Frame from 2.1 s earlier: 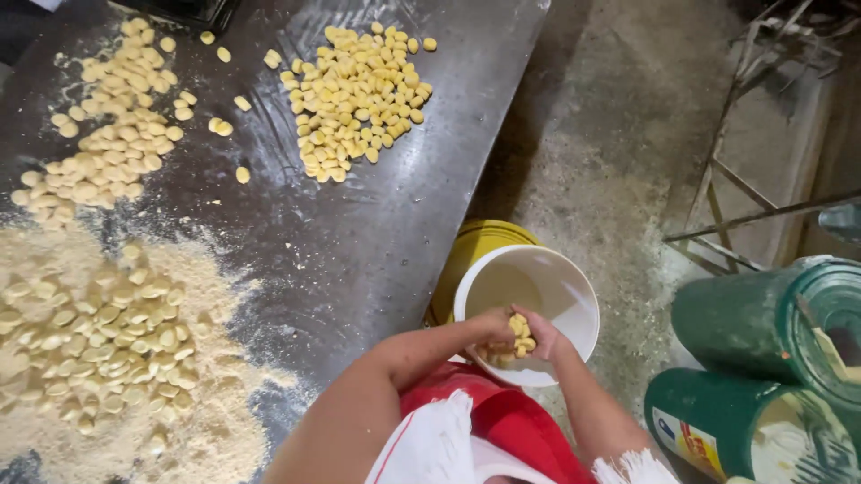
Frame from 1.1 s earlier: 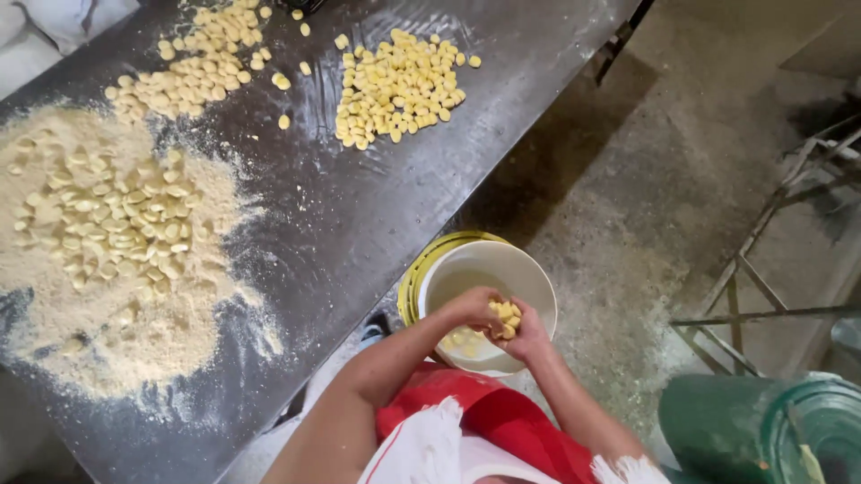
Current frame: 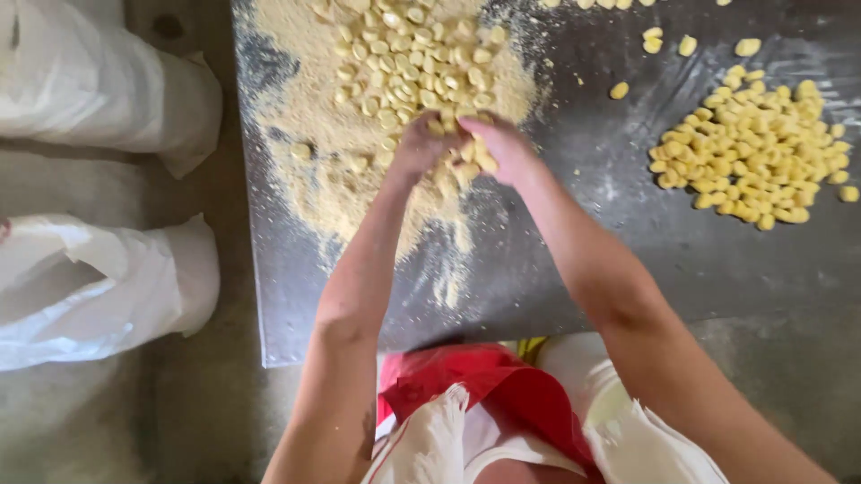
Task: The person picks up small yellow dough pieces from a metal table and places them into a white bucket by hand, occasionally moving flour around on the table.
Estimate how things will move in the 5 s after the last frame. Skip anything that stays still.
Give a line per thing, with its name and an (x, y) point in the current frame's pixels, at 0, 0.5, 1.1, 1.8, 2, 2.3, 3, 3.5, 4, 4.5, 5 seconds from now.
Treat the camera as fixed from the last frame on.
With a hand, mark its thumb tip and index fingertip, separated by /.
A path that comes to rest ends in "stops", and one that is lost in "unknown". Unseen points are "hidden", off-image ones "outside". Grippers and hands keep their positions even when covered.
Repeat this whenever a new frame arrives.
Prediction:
handful of yellow dough pieces: (605, 426) (605, 426) (605, 426) (605, 426) (591, 417) (591, 422) (591, 438) (599, 448) (638, 441) (625, 392) (398, 160)
few yellow dough pieces: hidden hidden hidden hidden hidden hidden hidden hidden (568, 396) (574, 355) (373, 147)
left hand: (467, 138)/(455, 119) outside (624, 362)/(645, 352) (509, 375)/(512, 358) (505, 376)/(506, 362) (535, 399)/(536, 394) (538, 362)/(535, 357) (505, 362)/(500, 357) (586, 402)/(582, 399) (584, 369)/(576, 361) (377, 156)/(379, 132)
right hand: (460, 113)/(452, 110) outside (639, 425)/(632, 415) (538, 360)/(538, 351) (518, 376)/(513, 368) (507, 365)/(500, 359) (535, 421)/(533, 404) (567, 416)/(559, 405) (640, 421)/(633, 410) (644, 369)/(630, 362) (456, 169)/(458, 151)

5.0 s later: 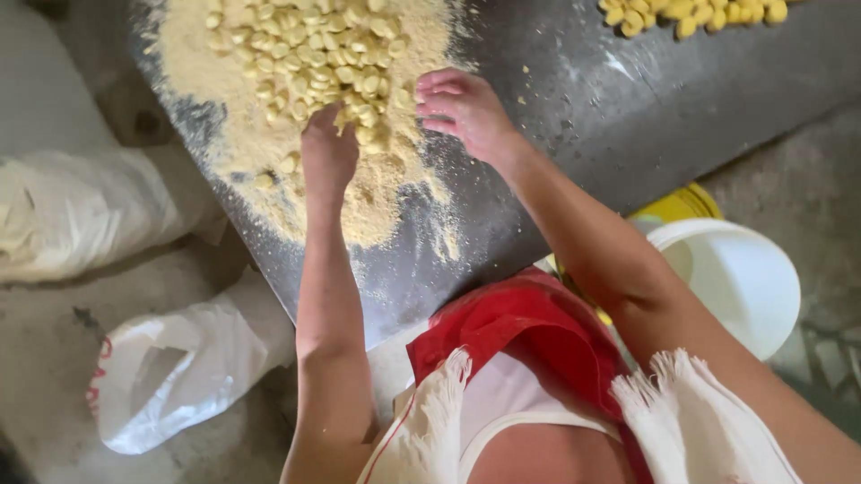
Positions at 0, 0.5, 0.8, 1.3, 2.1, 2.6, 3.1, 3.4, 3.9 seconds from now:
small yellow dough piece: (629, 306) (629, 306) hidden hidden hidden hidden hidden hidden (586, 150)
left hand: (350, 123)/(341, 99) (598, 194)/(598, 169) (598, 218)/(598, 195) (538, 184)/(535, 154) (684, 359)/(726, 334) (631, 289)/(655, 257) (519, 232)/(516, 213) (513, 227)/(511, 209) (514, 233)/(509, 207)
right hand: (423, 102)/(420, 82) (711, 277)/(700, 278) (610, 286)/(611, 285) (622, 299)/(618, 283) (615, 294)/(616, 290) (624, 252)/(631, 248) (740, 230)/(719, 226) (735, 233)/(722, 231) (600, 174)/(602, 169)

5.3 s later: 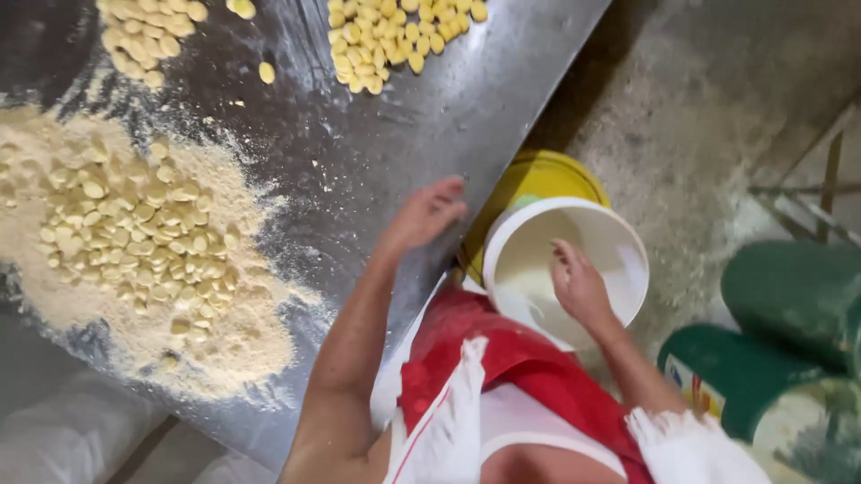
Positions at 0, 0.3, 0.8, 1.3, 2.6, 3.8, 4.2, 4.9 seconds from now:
handful of yellow dough pieces: (366, 54) (366, 54) (366, 54) (350, 98) (584, 303) (572, 297) (598, 302) (604, 295)
left hand: (462, 213)/(460, 185) (376, 132)/(373, 114) (349, 89)/(344, 78) (338, 73)/(344, 55) (591, 280)/(581, 270) (579, 282)/(578, 265) (591, 303)/(595, 270) (601, 295)/(605, 262)
right hand: (548, 284)/(555, 261) (559, 224)/(562, 215) (559, 84)/(550, 89) (372, 52)/(360, 65) (605, 314)/(605, 291) (557, 324)/(556, 307) (616, 329)/(628, 318) (636, 317)/(648, 300)

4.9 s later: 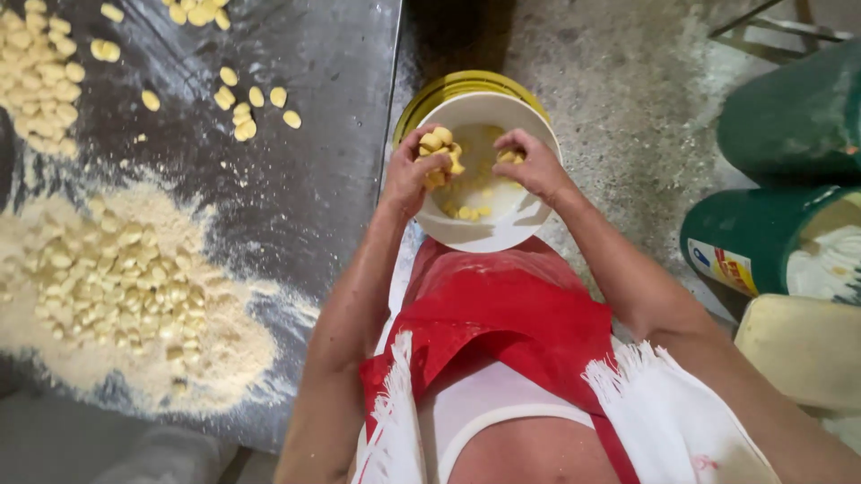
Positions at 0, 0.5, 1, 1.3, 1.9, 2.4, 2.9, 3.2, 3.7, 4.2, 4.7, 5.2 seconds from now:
handful of yellow dough pieces: (447, 159) (463, 169) (446, 174) (435, 185) (467, 193) (461, 186) (455, 170) (459, 168) (463, 167) (465, 192) (463, 204) (470, 189)
left hand: (446, 160)/(440, 131) (453, 169)/(451, 140) (446, 183)/(447, 161) (437, 188)/(441, 168) (451, 173)/(447, 162) (462, 188)/(451, 175) (467, 171)/(469, 160) (457, 159)/(460, 163) (452, 161)/(457, 154) (453, 163)/(454, 162) (459, 194)/(457, 196) (455, 176)/(457, 176)
right hand: (492, 165)/(497, 145) (491, 172)/(488, 154) (449, 183)/(452, 173) (446, 189)/(455, 180) (485, 173)/(487, 170) (452, 178)/(450, 188) (470, 169)/(472, 162) (456, 174)/(460, 158) (464, 165)/(465, 158) (483, 159)/(484, 155) (462, 189)/(458, 193) (473, 171)/(470, 169)

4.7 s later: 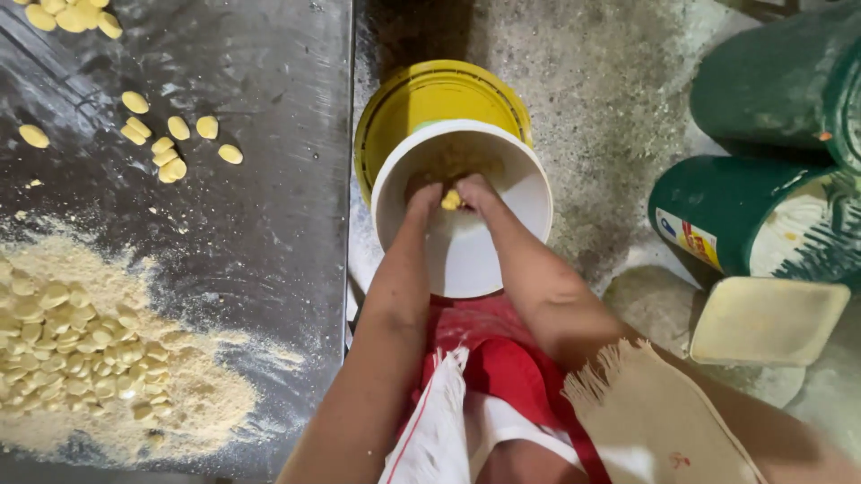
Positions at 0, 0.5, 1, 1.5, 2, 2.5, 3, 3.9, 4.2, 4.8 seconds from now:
handful of yellow dough pieces: (452, 199) (459, 182) (469, 193) (455, 191) (463, 200) (456, 203) (452, 206) (448, 216) (454, 197) (459, 213)
left hand: (446, 187)/(443, 186) (441, 167)/(442, 165) (443, 171)/(443, 168) (439, 193)/(439, 193) (440, 167)/(440, 164) (438, 167)/(438, 165) (439, 201)/(439, 202) (443, 199)/(442, 201) (433, 153)/(435, 154) (450, 201)/(447, 204)
right hand: (451, 184)/(447, 189) (463, 164)/(459, 161) (470, 163)/(470, 152) (441, 176)/(433, 180) (460, 166)/(454, 167) (465, 165)/(465, 153) (444, 194)/(439, 200) (443, 203)/(441, 209) (446, 170)/(442, 176) (447, 195)/(442, 197)

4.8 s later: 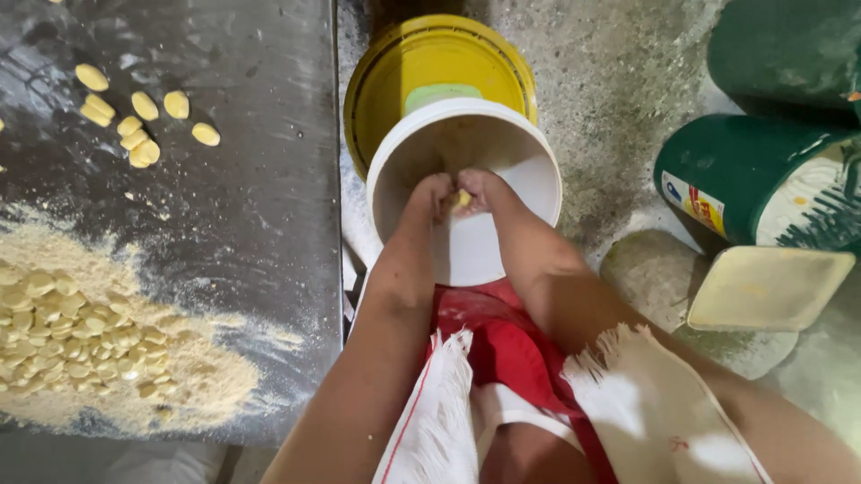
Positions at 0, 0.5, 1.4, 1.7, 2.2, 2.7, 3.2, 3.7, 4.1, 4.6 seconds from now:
handful of yellow dough pieces: (460, 199) (463, 181) (469, 179) (467, 219) (465, 182) (470, 192) (452, 181) (466, 134) (467, 118) (386, 213)
left hand: (451, 186)/(448, 189) (440, 143)/(439, 144) (459, 136)/(456, 137) (450, 178)/(445, 182) (463, 160)/(467, 172) (478, 214)/(482, 168) (479, 171)/(462, 128) (467, 124)/(441, 106) (459, 105)/(444, 91) (371, 205)/(355, 180)
right hand: (449, 180)/(443, 182) (463, 135)/(467, 142) (461, 125)/(467, 127) (459, 181)/(464, 192) (459, 149)/(447, 176) (487, 164)/(464, 163) (429, 171)/(417, 175) (452, 113)/(433, 124) (464, 96)/(444, 105) (368, 215)/(354, 209)

